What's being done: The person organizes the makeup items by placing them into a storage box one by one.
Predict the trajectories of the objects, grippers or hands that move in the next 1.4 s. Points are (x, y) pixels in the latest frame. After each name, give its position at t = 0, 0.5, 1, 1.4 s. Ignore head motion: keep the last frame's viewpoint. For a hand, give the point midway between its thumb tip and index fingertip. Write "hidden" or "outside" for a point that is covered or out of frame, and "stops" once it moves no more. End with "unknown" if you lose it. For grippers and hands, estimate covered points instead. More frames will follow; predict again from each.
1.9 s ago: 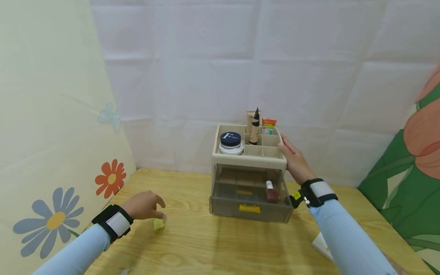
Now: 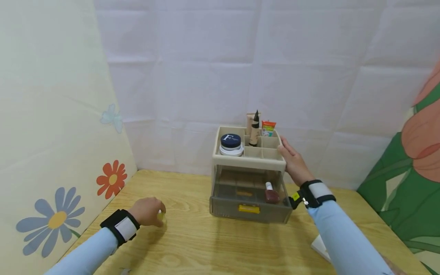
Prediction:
yellow nail polish bottle: (161, 216) (174, 188) (196, 168) (223, 167)
left hand: (171, 221) (185, 193) (209, 175) (235, 173)

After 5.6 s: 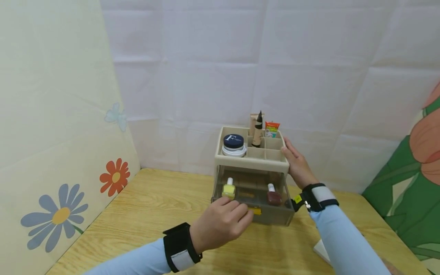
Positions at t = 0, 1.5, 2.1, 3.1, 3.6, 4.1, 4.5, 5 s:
translucent drawer with yellow handle: (252, 202) (251, 187) (251, 181) (250, 177) stops
left hand: (259, 214) (259, 193) (256, 181) (257, 176) (257, 177) (240, 152) (225, 139) (229, 140)

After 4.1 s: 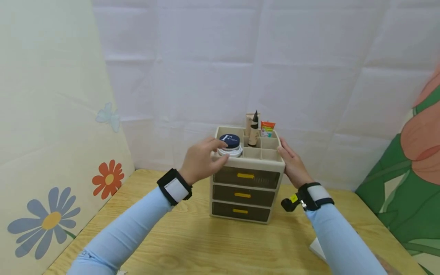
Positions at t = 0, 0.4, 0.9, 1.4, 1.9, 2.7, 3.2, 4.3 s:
left hand: (236, 152) (221, 139) (225, 140) stops

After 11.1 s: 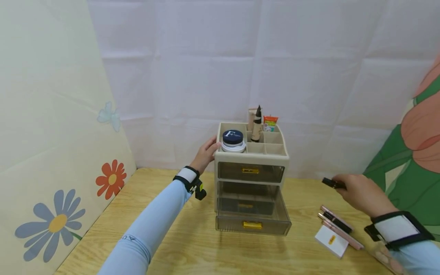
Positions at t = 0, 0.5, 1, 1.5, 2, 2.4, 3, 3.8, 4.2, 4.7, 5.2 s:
black makeup tube with gold band: (335, 184) (301, 181) (265, 192) (253, 211) (250, 216) (250, 217) (250, 225) stops
right hand: (342, 188) (307, 184) (273, 196) (260, 212) (258, 217) (257, 216) (260, 215) (291, 194) (322, 192) (343, 205) (346, 214)

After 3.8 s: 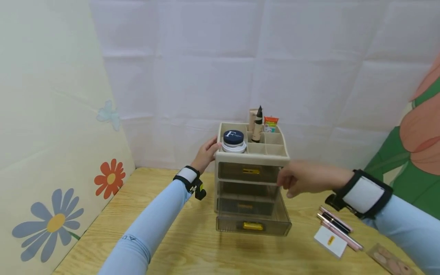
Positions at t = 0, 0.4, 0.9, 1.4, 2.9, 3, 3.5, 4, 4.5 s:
slim pink makeup tube: (336, 218) (336, 218) (336, 218) (336, 218) hidden (334, 211) (334, 201) (320, 190) (288, 186)
right hand: (292, 194) (322, 193) (342, 206) (345, 214) unknown

